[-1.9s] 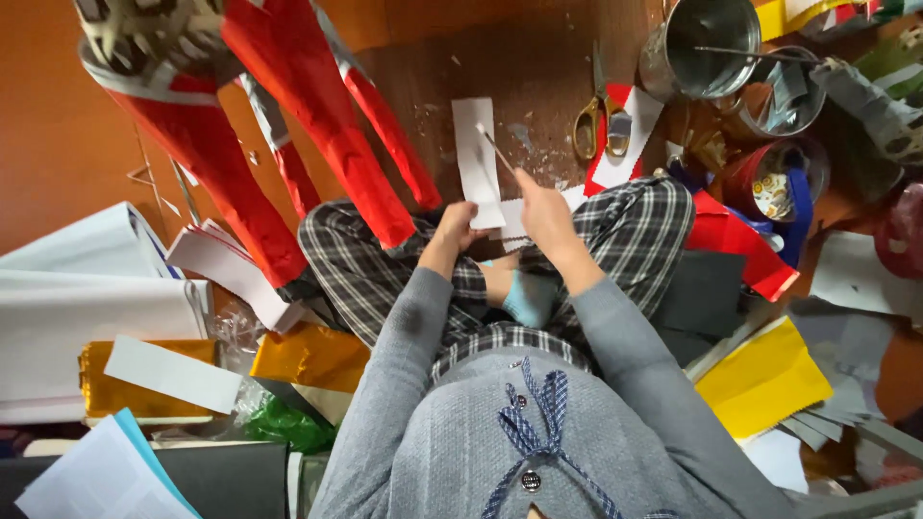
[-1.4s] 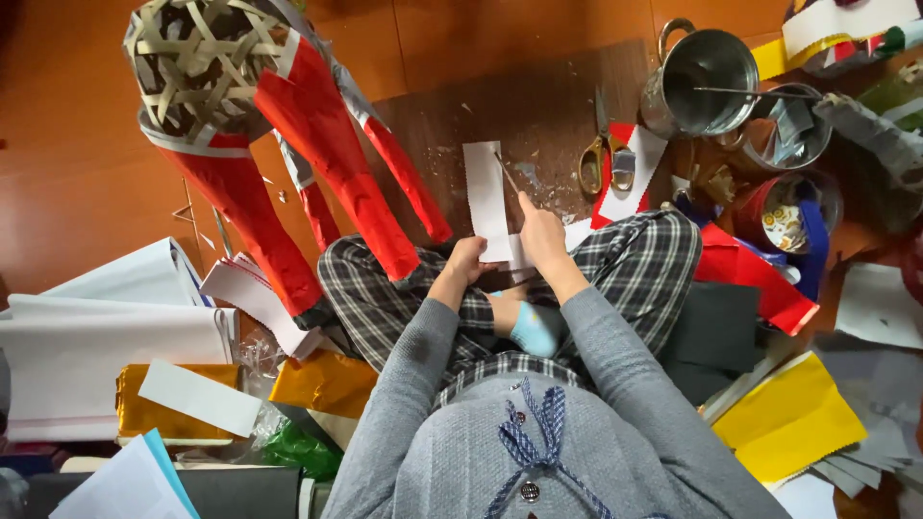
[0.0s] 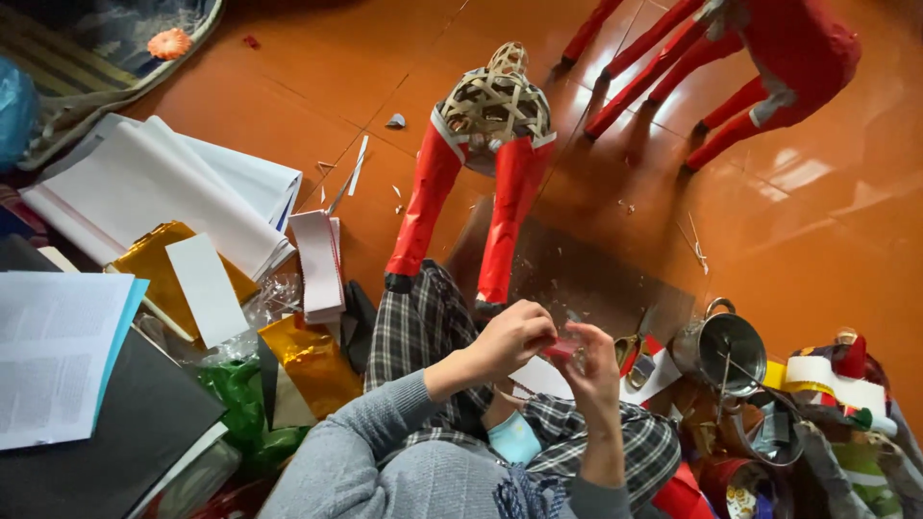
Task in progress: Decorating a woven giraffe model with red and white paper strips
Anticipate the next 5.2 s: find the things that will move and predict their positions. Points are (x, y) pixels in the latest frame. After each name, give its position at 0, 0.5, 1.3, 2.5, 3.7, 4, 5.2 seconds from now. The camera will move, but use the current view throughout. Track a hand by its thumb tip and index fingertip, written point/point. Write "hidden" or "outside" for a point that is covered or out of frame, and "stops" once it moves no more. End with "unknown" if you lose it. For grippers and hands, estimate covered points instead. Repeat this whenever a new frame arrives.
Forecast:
red and white paper strip: (558, 350) (473, 201) (472, 153) (472, 159) (464, 146) stops
stack of red and white paper strips: (684, 493) (684, 493) (684, 493) (684, 493) (684, 493) (684, 493) outside
left hand: (551, 342)/(553, 338) (389, 183)/(398, 186) (396, 134)/(406, 147) (405, 130)/(425, 141) (533, 359)/(586, 391) (675, 482)/outside (564, 371)/(566, 385)
right hand: (547, 355)/(565, 331) (550, 218)/(548, 217) (553, 150)/(537, 165) (529, 157)/(511, 170) (646, 413)/(637, 406) outside outside

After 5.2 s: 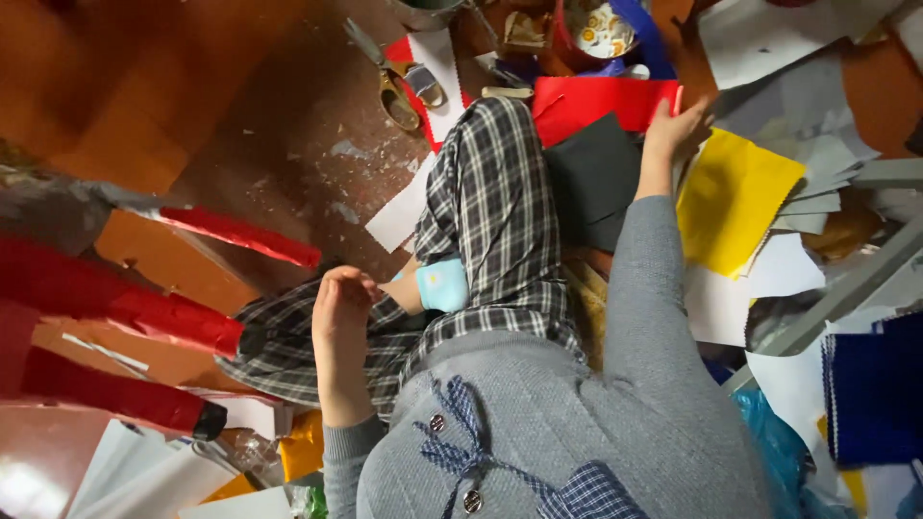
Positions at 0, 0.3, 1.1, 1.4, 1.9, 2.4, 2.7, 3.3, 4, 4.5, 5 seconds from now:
red and white paper strip: hidden hidden (562, 118) (562, 118) (562, 118) (562, 118) (562, 121) (584, 77) (337, 173) (297, 184) (333, 201)
stack of red and white paper strips: (606, 104) (605, 100) (365, 229) (349, 252) (310, 186) (322, 185) (326, 183) (309, 167) stops
left hand: (334, 282)/(356, 276) (350, 281)/(364, 274) (378, 249)/(379, 230) (376, 259)/(372, 247) (335, 236)/(307, 214) (353, 230)/(320, 218) (352, 232)/(321, 221) (348, 235)/(342, 225) (324, 230)/(350, 225) (369, 246)/(352, 215) (348, 233)/(346, 225)
right hand: (667, 97)/(710, 93) (673, 103)/(683, 98) (399, 300)/(383, 291) (376, 254)/(364, 219) (373, 209)/(367, 193) (402, 169)/(392, 169) (569, 103)/(570, 101) (618, 50)/(616, 53) (375, 240)/(339, 210) (378, 248)/(364, 251) (466, 24)/outside

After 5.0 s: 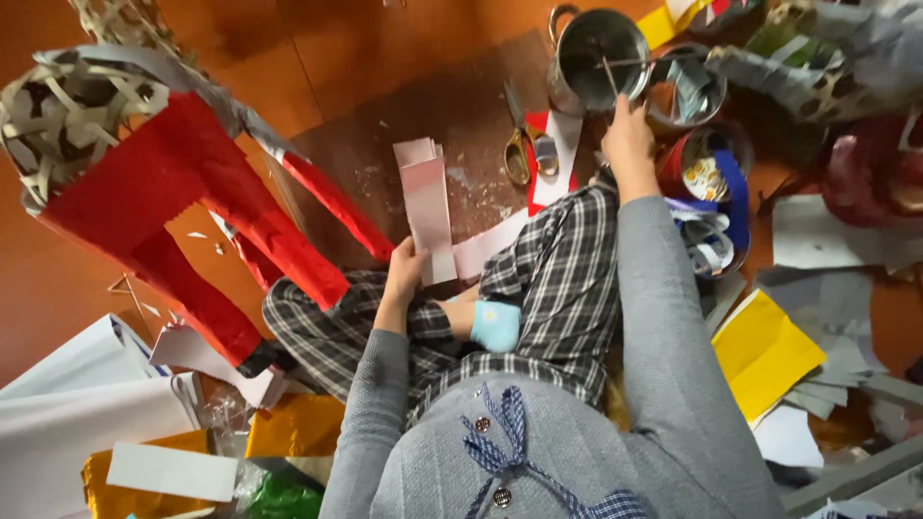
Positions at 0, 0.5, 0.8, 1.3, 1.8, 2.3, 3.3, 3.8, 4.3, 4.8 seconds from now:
wooden glue stick: (611, 81) (593, 81) (576, 101) (431, 194) (439, 243) (453, 285) (428, 204) (588, 98) (598, 109) (598, 109)
red and white paper strip: (428, 216) (418, 217) (421, 215) (417, 208) (415, 207) (406, 203) (422, 236) (413, 234) (423, 266) (228, 274)
left hand: (431, 249)/(431, 242) (429, 242)/(423, 240) (428, 243)/(422, 237) (435, 236)/(419, 229) (432, 243)/(431, 242) (417, 237)/(416, 240) (438, 263)/(439, 259) (430, 252)/(428, 257) (422, 264)/(406, 239) (136, 364)/(110, 358)
right hand: (613, 133)/(620, 101) (626, 126)/(616, 103) (595, 156)/(589, 139) (469, 223)/(450, 206) (473, 275)/(458, 260) (485, 310)/(472, 298) (468, 237)/(454, 216) (585, 142)/(584, 117) (430, 272)/(427, 269) (341, 217)/(323, 214)

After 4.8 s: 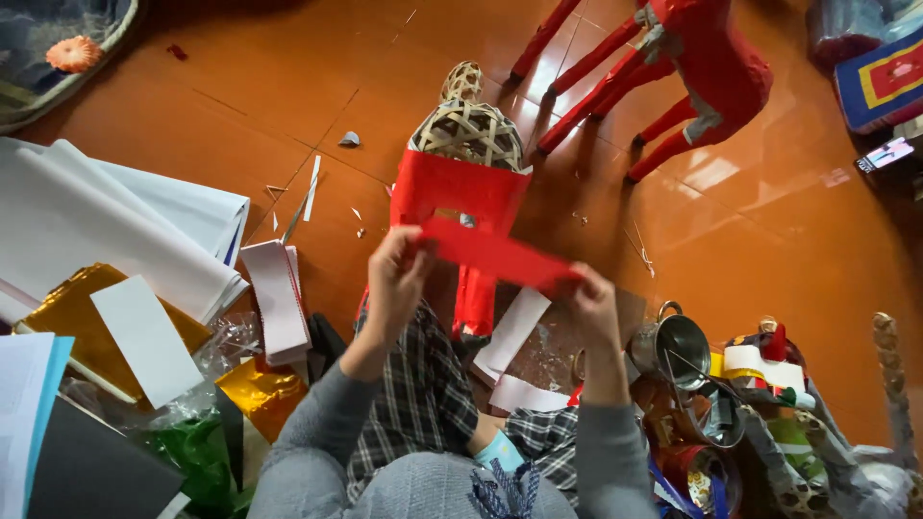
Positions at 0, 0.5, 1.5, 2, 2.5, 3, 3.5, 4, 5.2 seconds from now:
red and white paper strip: (498, 255) (474, 140) (468, 149) (469, 152) (466, 156) (465, 158) (466, 154) (465, 153) (455, 150)
left hand: (431, 250)/(436, 236) (403, 99)/(390, 133) (402, 120)/(394, 149) (403, 119)/(397, 146) (406, 126)/(401, 150) (414, 125)/(421, 152) (407, 130)/(415, 152) (410, 126)/(433, 158) (386, 356)/(404, 353)
right hand: (563, 285)/(559, 275) (551, 140)/(536, 172) (542, 150)/(527, 174) (543, 156)/(531, 173) (532, 156)/(521, 176) (525, 159)/(517, 178) (529, 173)/(527, 176) (546, 180)/(515, 175) (488, 363)/(501, 345)

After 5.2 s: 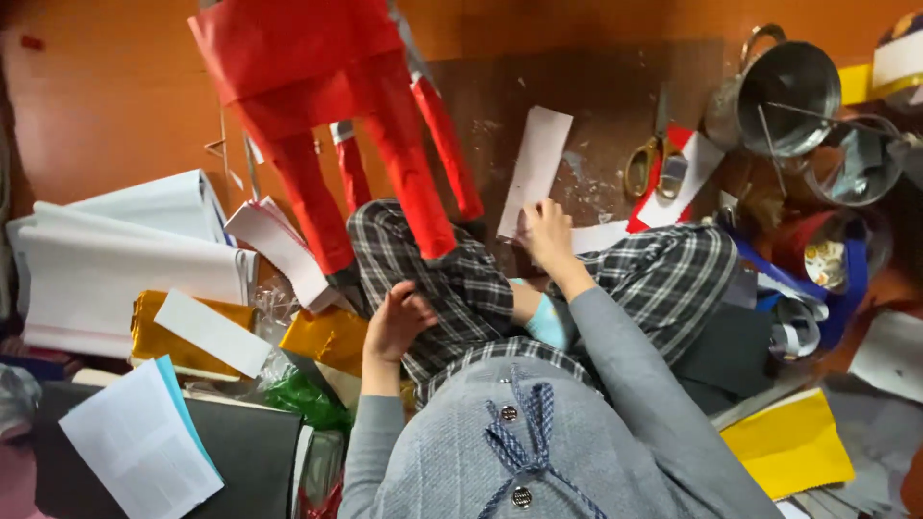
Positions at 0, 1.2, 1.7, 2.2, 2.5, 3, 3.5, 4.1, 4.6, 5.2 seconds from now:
wooden glue stick: (772, 150) (772, 150) (772, 150) (768, 144) (778, 121) (707, 125) (694, 140) (508, 160) (505, 161) (528, 266)
red and white paper strip: hidden hidden (535, 183) (530, 199) (532, 194) (543, 191) (505, 181) (499, 177) (504, 182) (528, 189)
left hand: (392, 295)/(410, 282) (502, 215)/(498, 207) (507, 203)/(509, 208) (512, 229)/(510, 222) (503, 225)/(502, 212) (507, 222)/(507, 208) (495, 217)/(490, 208) (506, 216)/(498, 214) (503, 231)/(502, 224) (504, 215)/(506, 212)
right hand: (519, 236)/(525, 211) (517, 230)/(513, 220) (512, 238)/(515, 223) (703, 147)/(713, 145) (748, 173)/(769, 151) (697, 179)/(697, 165) (677, 188)/(676, 175) (531, 205)/(518, 177) (534, 211)/(523, 184) (551, 295)/(546, 282)

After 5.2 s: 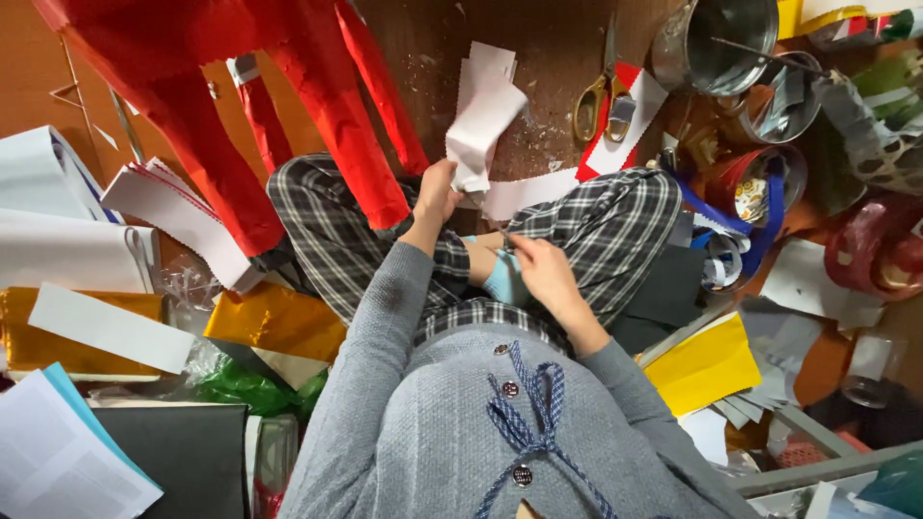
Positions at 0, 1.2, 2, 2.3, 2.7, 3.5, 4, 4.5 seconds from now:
wooden glue stick: (490, 219) (711, 95) stops
red and white paper strip: (482, 133) (493, 155) (430, 268) (201, 89) outside outside outside outside
left hand: (457, 163)/(458, 159) (479, 156)/(486, 146) (361, 296)/(364, 299) outside outside outside outside outside
right hand: (517, 248)/(510, 234) (630, 131)/(634, 108) (489, 250)/(476, 233) outside outside outside outside outside

